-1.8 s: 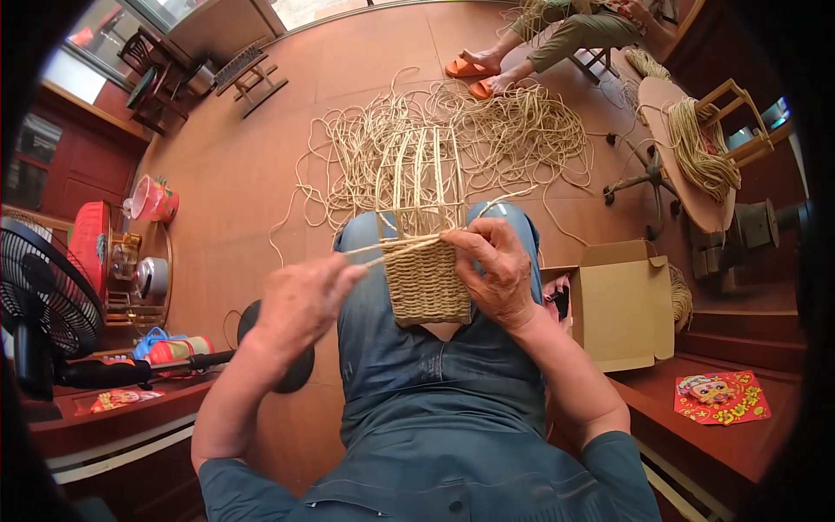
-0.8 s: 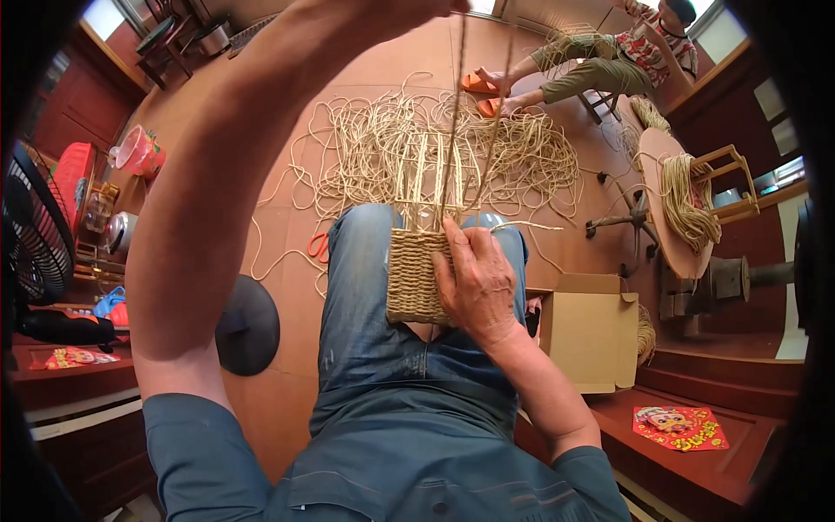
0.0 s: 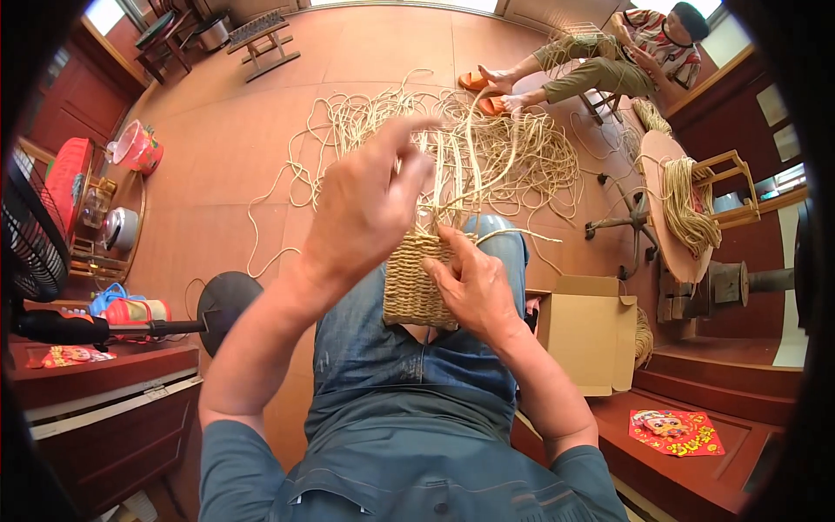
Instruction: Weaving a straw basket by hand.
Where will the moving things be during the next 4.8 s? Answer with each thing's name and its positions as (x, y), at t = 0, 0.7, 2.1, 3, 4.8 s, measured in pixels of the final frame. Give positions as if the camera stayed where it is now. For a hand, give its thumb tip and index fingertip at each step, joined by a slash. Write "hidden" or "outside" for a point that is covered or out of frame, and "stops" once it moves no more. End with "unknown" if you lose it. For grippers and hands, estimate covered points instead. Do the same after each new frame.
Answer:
long straw weaving cord: (489, 176) (487, 177) (395, 174) (455, 226) (371, 240)
left hand: (423, 157)/(436, 115) (423, 226)/(434, 168) (394, 99)/(402, 92) (400, 236)/(403, 198) (357, 242)/(357, 245)
right hand: (434, 259)/(444, 229) (440, 266)/(436, 231) (405, 276)/(407, 225) (416, 265)/(418, 231) (387, 248)/(383, 226)

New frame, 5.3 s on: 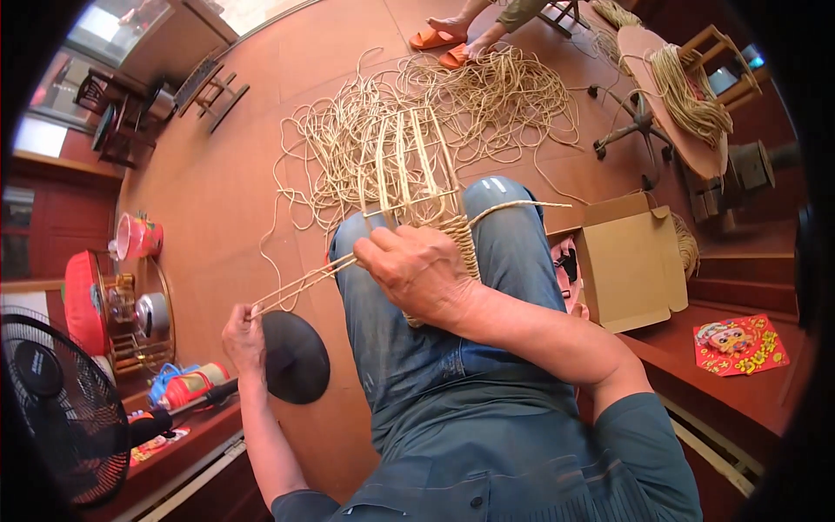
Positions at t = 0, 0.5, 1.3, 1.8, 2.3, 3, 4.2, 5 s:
long straw weaving cord: (307, 282) (340, 264) (324, 267) (330, 260) (364, 244) (317, 259) (383, 216) (376, 206)
left hand: (258, 305)/(255, 316) (301, 278)/(301, 253) (273, 288)/(272, 293) (284, 322)/(271, 299) (352, 255)/(352, 253) (210, 333)/(205, 332) (384, 223)/(386, 229) (377, 226)/(374, 201)
right hand: (368, 258)/(378, 258) (379, 256)/(394, 254) (384, 253)/(394, 249) (380, 245)/(387, 239) (387, 244)/(391, 240) (387, 235)/(390, 231) (403, 216)/(411, 213) (405, 235)/(393, 221)

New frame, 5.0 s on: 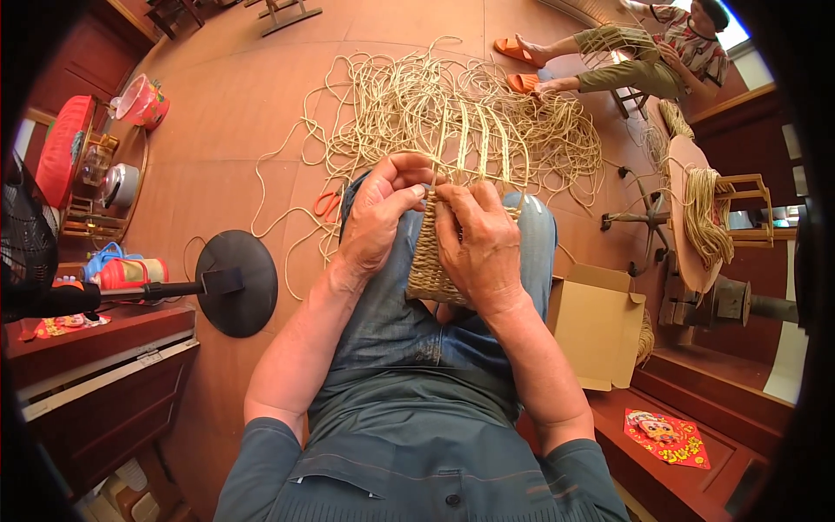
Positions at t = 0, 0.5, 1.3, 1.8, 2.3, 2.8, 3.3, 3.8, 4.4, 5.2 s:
partly woven straw basket: (459, 209) (459, 208) (458, 207) (457, 207) (456, 206) (460, 208) (468, 206) (473, 218) stops
long straw weaving cord: (431, 167) (432, 164) (434, 166) (434, 182) (427, 187) (390, 220) (322, 267) (420, 249) (500, 166) (470, 193)
left hand: (419, 186)/(427, 162) (419, 205)/(434, 162) (422, 202)/(443, 175) (421, 217)/(441, 194) (415, 187)/(421, 188) (373, 240)/(366, 244) (221, 354)/(214, 356) (232, 320)/(225, 311) (433, 194)/(431, 185) (446, 205)/(436, 193)
right hand: (446, 206)/(443, 188) (450, 208)/(445, 188) (453, 209)/(450, 180) (455, 211)/(451, 186) (449, 211)/(444, 190) (416, 210)/(416, 192) (424, 201)/(439, 214) (514, 163)/(483, 189) (555, 173)/(522, 189) (502, 207)/(515, 170)

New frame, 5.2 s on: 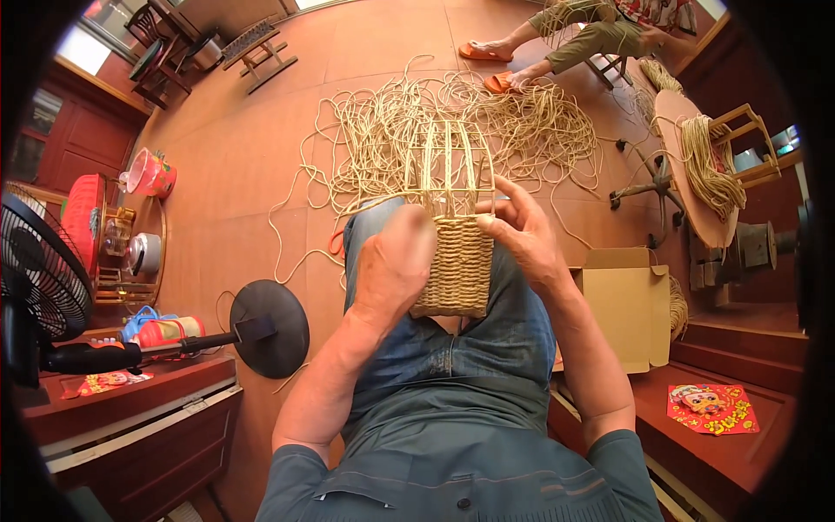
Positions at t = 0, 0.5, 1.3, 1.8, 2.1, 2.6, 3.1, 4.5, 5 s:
long straw weaving cord: (450, 209) (436, 217) (449, 216) (465, 215) (464, 205) (466, 209) (461, 205) (435, 211) (482, 204)
left hand: (428, 226)/(419, 217) (427, 229)/(419, 219) (439, 213)/(428, 210) (462, 226)/(458, 220) (455, 213)/(453, 208) (448, 222)/(468, 202) (454, 209)/(466, 190) (418, 232)/(421, 226) (485, 214)/(467, 208)
right hand: (483, 215)/(492, 176) (445, 217)/(447, 173) (462, 224)/(444, 177) (478, 214)/(469, 181) (476, 211)/(467, 180) (472, 217)/(460, 176) (469, 215)/(466, 174) (470, 203)/(473, 181) (496, 204)/(484, 189)

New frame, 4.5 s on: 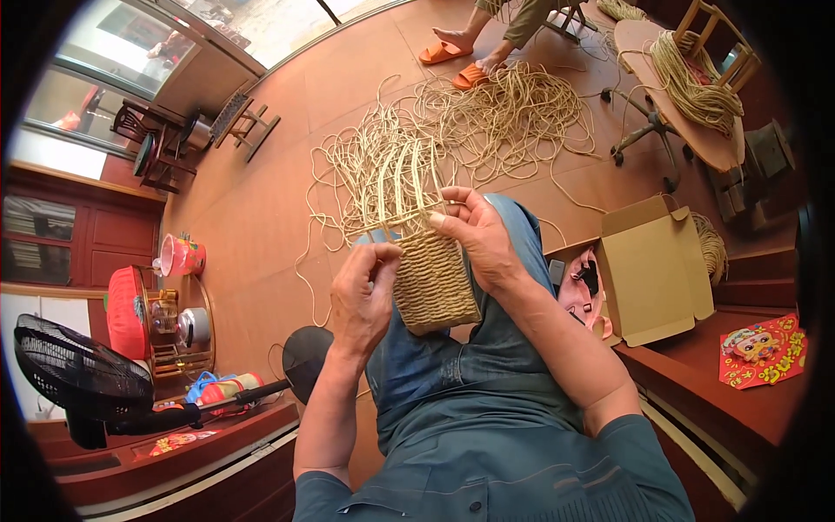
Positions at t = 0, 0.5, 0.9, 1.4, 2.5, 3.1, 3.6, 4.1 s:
long straw weaving cord: (407, 235) (448, 214) (458, 214) (454, 221) (454, 243) (495, 209) (611, 187) (652, 210)
left hand: (395, 259)/(396, 253) (449, 225)/(429, 225) (450, 218)/(438, 223) (456, 228)/(441, 232) (457, 253)/(451, 237) (353, 281)/(358, 274) (332, 290)/(335, 284) (313, 298)/(317, 293)
right hand: (437, 218)/(440, 194) (464, 209)/(450, 198) (474, 212)/(459, 201) (474, 213)/(462, 202) (449, 244)/(450, 227) (558, 174)/(561, 195) (724, 137)/(732, 164) (798, 222)/(791, 221)

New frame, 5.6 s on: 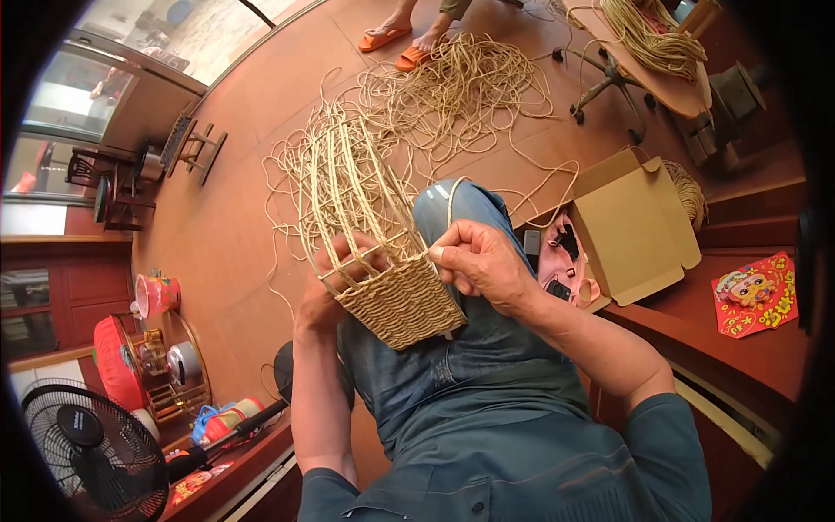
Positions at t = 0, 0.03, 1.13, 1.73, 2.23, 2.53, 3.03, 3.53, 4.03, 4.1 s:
partly woven straw basket: (376, 261) (377, 261) (390, 259) (385, 260) (401, 257) (406, 254) (409, 251) (415, 244) (418, 241) (424, 237)
long straw weaving cord: (451, 209) (452, 209) (446, 212) (434, 213) (417, 242) (419, 244) (436, 247) (583, 146) (636, 162) (645, 167)
left hand: (364, 250)/(375, 256) (373, 251)/(382, 251) (405, 248)/(410, 235) (363, 239)/(389, 237) (392, 241)/(398, 228) (395, 250)/(405, 227) (396, 247)/(407, 224) (378, 221)/(385, 205) (376, 211)/(386, 195) (381, 204)/(390, 189)
right hand: (434, 248)/(435, 253) (435, 250)/(437, 255) (446, 258)/(446, 251) (424, 259)/(410, 241) (425, 251)/(421, 243) (430, 248)/(430, 243) (448, 256)/(460, 256) (676, 67)/(684, 79) (757, 129)/(752, 136) (751, 125)/(747, 131)

